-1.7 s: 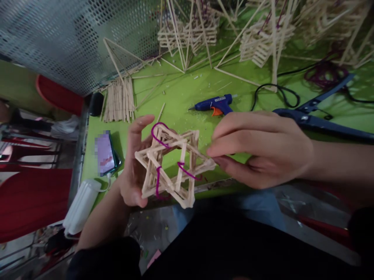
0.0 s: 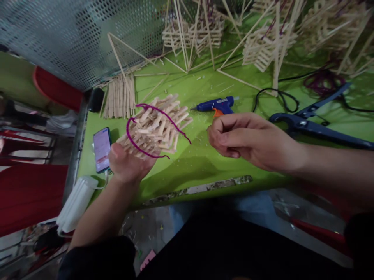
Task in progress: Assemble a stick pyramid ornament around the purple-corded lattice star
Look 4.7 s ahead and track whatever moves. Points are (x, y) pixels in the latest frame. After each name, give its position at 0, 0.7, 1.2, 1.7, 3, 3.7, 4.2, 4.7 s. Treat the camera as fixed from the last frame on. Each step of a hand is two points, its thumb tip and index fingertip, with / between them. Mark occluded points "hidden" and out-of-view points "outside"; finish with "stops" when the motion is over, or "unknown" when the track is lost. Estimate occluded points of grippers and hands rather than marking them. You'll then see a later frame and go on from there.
wooden lattice star with purple cords: (155, 130) (163, 134) (32, 88) outside outside (71, 135) (158, 167) (167, 167)
stick pyramid frame: (134, 70) (134, 70) (134, 70) (130, 76) (182, 154) (184, 147) (185, 151) (187, 150)
left hand: (107, 135)/(141, 105) (147, 158)/(148, 107) outside outside outside/(113, 106) outside/(59, 97) (148, 195)/(151, 136) (175, 195)/(156, 141)
right hand: (210, 143)/(224, 147) (263, 83)/(263, 103) (214, 110)/(223, 128) (114, 58)/(121, 62) (155, 120)/(148, 126) (221, 91)/(236, 101) (197, 147)/(205, 150) (193, 165)/(182, 149)

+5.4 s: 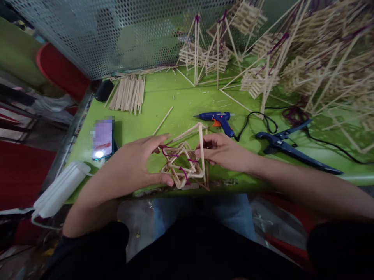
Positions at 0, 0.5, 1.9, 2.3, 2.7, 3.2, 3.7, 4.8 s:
wooden lattice star with purple cords: (182, 165) (192, 159) (198, 158) (197, 154) (197, 164) (197, 163) (197, 160) (199, 149)
stick pyramid frame: (193, 152) (200, 147) (201, 143) (203, 139) (197, 145) (195, 144) (201, 145) (189, 152)
left hand: (174, 179)/(169, 134) (177, 168)/(177, 140) (180, 154)/(178, 150) (179, 151)/(180, 146) (178, 173)/(176, 155) (175, 169)/(171, 154) (177, 163)/(171, 153) (179, 156)/(171, 150)
right hand: (190, 156)/(198, 156) (200, 147)/(212, 148) (197, 146)/(214, 145) (198, 141)/(200, 135) (197, 151)/(199, 147) (199, 145)/(196, 142) (204, 143)/(201, 142) (203, 129)/(204, 131)

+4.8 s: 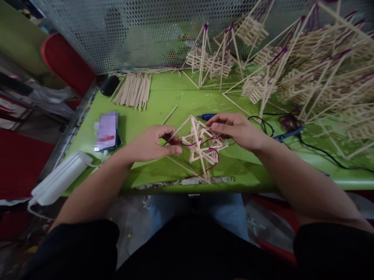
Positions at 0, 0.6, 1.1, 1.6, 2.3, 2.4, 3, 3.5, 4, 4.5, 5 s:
wooden lattice star with purple cords: (202, 145) (198, 153) (190, 152) (188, 152) (189, 150) (189, 151) (192, 149) stops
stick pyramid frame: (194, 146) (190, 153) stops
left hand: (183, 151)/(175, 145) (181, 135)/(173, 137) (182, 139)/(181, 135) (170, 142)/(168, 144) (179, 150)/(173, 151) (178, 150)/(173, 150) (182, 147)/(183, 144) (177, 144)/(180, 148) (174, 141)/(180, 127) (175, 133)/(172, 125) (167, 127)/(167, 135)
right hand: (207, 126)/(207, 129) (200, 142)/(206, 139) (196, 139)/(205, 138) (201, 149)/(206, 149) (203, 148)/(209, 149) (205, 146)/(210, 147) (202, 144)/(206, 137) (204, 148)/(207, 146) (210, 143)/(213, 145) (211, 156)/(213, 152) (216, 144)/(218, 145)

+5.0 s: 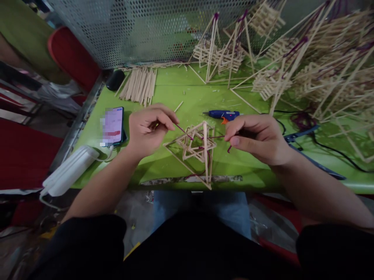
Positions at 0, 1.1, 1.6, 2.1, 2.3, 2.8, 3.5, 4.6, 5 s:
wooden lattice star with purple cords: (197, 144) (197, 150) (198, 158) (195, 159) (195, 159) (196, 159) (196, 155) stops
left hand: (174, 123)/(174, 131) (196, 149)/(199, 148) (187, 150)/(191, 155) (180, 155)/(196, 151) (182, 163)/(196, 155) (196, 154)/(194, 157) (185, 145)/(194, 146) (187, 148)/(185, 155) (185, 151)/(182, 153)
right hand: (226, 141)/(228, 142) (211, 143)/(212, 147) (209, 156)/(205, 149) (211, 150)/(205, 144) (212, 149)/(205, 146) (201, 154)/(202, 150) (220, 137)/(218, 137) (207, 149)/(208, 146) (214, 149)/(213, 148)

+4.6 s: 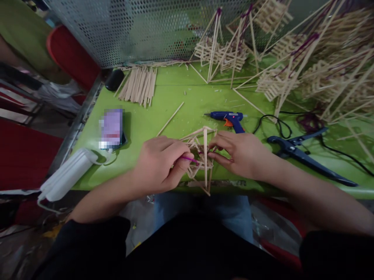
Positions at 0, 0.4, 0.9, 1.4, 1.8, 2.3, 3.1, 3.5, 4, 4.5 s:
wooden lattice star with purple cords: (197, 159) (195, 159) (195, 156) (200, 150) (200, 150) (197, 157) stops
blue hot glue gun: (230, 118) (230, 118) (230, 118) (230, 118) (230, 118) (230, 118) (229, 119) (233, 112) (252, 81) (250, 82)
left hand: (188, 154)/(186, 161) (186, 160)/(183, 160) (182, 154)/(183, 154) (180, 149)/(183, 152) (176, 149)/(179, 152) (173, 152)/(178, 152) unknown
right hand: (209, 153)/(210, 149) (216, 152)/(215, 151) (228, 146)/(222, 147) (229, 141)/(223, 145) (229, 145)/(224, 148) (231, 147)/(225, 150) (228, 129)/(246, 134) (234, 120)/(250, 125) (258, 98)/(256, 104) (259, 96)/(247, 110)

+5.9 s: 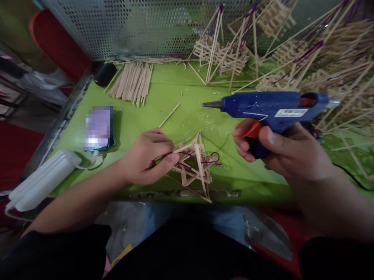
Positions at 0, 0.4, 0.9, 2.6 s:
blue hot glue gun: (270, 111) (283, 116) (311, 134) hidden
left hand: (178, 157)/(171, 165) (162, 122)/(169, 132) (148, 137)/(171, 130) (179, 153)/(182, 155)
right hand: (261, 130)/(242, 134) (260, 134)/(243, 139) (281, 155)/(253, 156) unknown

